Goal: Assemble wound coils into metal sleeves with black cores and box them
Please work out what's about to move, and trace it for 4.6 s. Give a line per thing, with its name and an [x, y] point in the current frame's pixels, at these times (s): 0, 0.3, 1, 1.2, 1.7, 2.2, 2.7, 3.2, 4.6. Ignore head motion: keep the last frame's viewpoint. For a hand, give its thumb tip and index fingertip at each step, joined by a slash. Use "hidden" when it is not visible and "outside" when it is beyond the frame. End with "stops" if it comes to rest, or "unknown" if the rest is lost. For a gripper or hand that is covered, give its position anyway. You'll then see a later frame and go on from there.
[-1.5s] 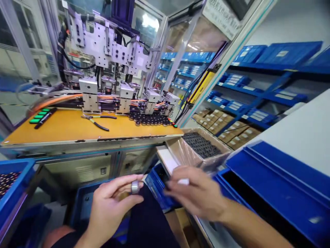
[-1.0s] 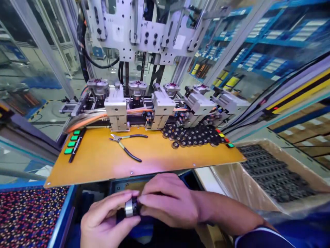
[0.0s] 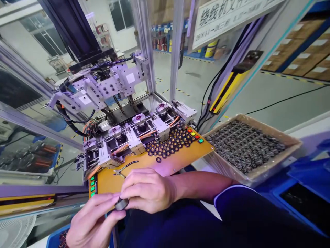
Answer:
green-handled cutting pliers: [124, 169] [124, 169] [124, 169] [124, 169] [124, 169] [126, 176] [106, 197] [120, 182] [96, 140]
metal stator core with black insert: [121, 204] [120, 192] [131, 174] hidden hidden hidden hidden hidden hidden
black plastic core insert: [123, 199] [119, 187] [131, 172] hidden hidden hidden hidden hidden hidden
left hand: [121, 205]/[117, 199] [116, 197]/[115, 183] [124, 177]/[120, 168] [118, 181]/[108, 171] [123, 193]/[119, 190] [121, 196]/[122, 193] [111, 201]/[116, 190] [116, 197]/[119, 184] [123, 189]/[120, 182]
right hand: [122, 212]/[120, 200] [122, 197]/[121, 187] [129, 179]/[129, 173] [147, 172]/[147, 173] [156, 172]/[152, 162] [130, 183]/[125, 173] [113, 204]/[112, 193] unknown

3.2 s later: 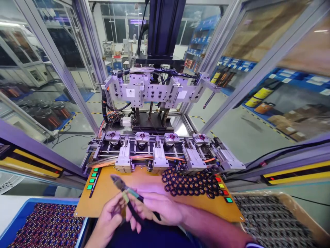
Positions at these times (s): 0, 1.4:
green-handled cutting pliers: [126, 192] [109, 124]
left hand: [121, 211]/[125, 194] [121, 196]/[123, 188]

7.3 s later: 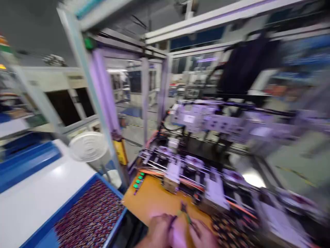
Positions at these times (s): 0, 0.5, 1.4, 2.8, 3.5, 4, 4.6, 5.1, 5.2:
metal stator core with black insert: hidden hidden hidden hidden hidden hidden outside [212, 229] [209, 229]
copper-wound stator: [164, 150] [164, 150] [168, 149] hidden [188, 199] [155, 202] [159, 200] stops
copper-wound stator: [194, 162] [194, 162] hidden hidden hidden [166, 203] stops
copper-wound stator: [235, 176] hidden hidden [243, 172] [186, 192] [159, 199] [161, 197] stops
copper-wound stator: [294, 201] [294, 201] [294, 201] [304, 198] [268, 247] [163, 207] [163, 204] stops
left hand: [179, 231]/[176, 224] [163, 154]/[162, 148] [173, 148]/[171, 147] [245, 179]/[244, 174] [191, 196]/[193, 198] [158, 212]/[157, 205] [174, 207]/[169, 195] [186, 223]/[183, 209] [202, 229]/[202, 217]
right hand: [175, 219]/[174, 216] [213, 176]/[214, 174] unknown

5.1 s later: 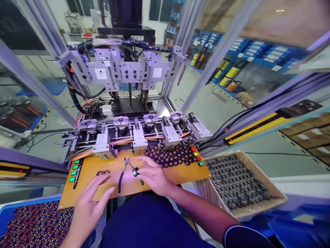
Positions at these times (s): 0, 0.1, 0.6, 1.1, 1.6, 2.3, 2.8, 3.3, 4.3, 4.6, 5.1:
metal stator core with black insert: [136, 172] [126, 181] [112, 177] [89, 125] [87, 124] stops
metal stator core with black insert: hidden hidden hidden hidden hidden hidden [156, 164] [159, 165] [121, 123] [120, 117] [120, 119]
left hand: [112, 190]/[110, 178] [119, 187]/[121, 175] [112, 181]/[112, 173] [98, 179]/[93, 169] [103, 177]/[97, 168] [80, 154]/[75, 143] [95, 128]/[90, 124] [106, 173]/[104, 156] [109, 165]/[106, 154] [97, 169]/[92, 161] [96, 167]/[93, 163]
right hand: [137, 175]/[136, 174] [129, 185]/[126, 183] [113, 182]/[111, 182] [92, 129]/[91, 131] [89, 124]/[90, 128] [108, 127]/[98, 125] [168, 171]/[162, 169] [158, 167]/[154, 168] [120, 129]/[119, 131] [121, 119]/[119, 122] [124, 119]/[122, 122]

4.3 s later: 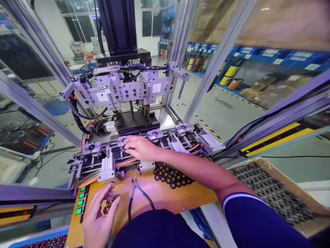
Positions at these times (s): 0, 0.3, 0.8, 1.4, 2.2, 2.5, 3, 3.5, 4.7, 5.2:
metal stator core with black insert: [125, 146] [124, 137] [125, 139] stops
metal stator core with black insert: hidden hidden hidden hidden [162, 178] [162, 178] [167, 179] [149, 193] [156, 130] [157, 131]
left hand: [117, 198]/[112, 185] [104, 201]/[99, 193] [103, 199]/[100, 194] [106, 173]/[106, 166] [123, 150]/[124, 140] [123, 150]/[124, 141] [126, 151]/[126, 139] [140, 207]/[141, 190] unknown
right hand: [126, 153]/[125, 156] [125, 139]/[123, 142] [128, 139]/[127, 142] [132, 141]/[126, 143] [189, 207]/[178, 195] [192, 208]/[181, 199] [167, 187]/[163, 183] [148, 198]/[147, 195] [156, 132]/[155, 134] [162, 135]/[156, 136]

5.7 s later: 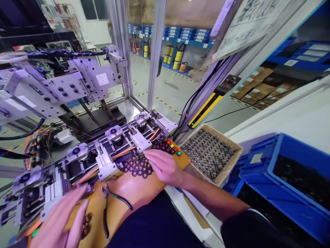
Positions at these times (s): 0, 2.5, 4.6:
metal stator core with black insert: [145, 175] [141, 113] [142, 122]
right hand: [152, 162]/[142, 157] [142, 114]/[141, 114] [175, 155]/[178, 160]

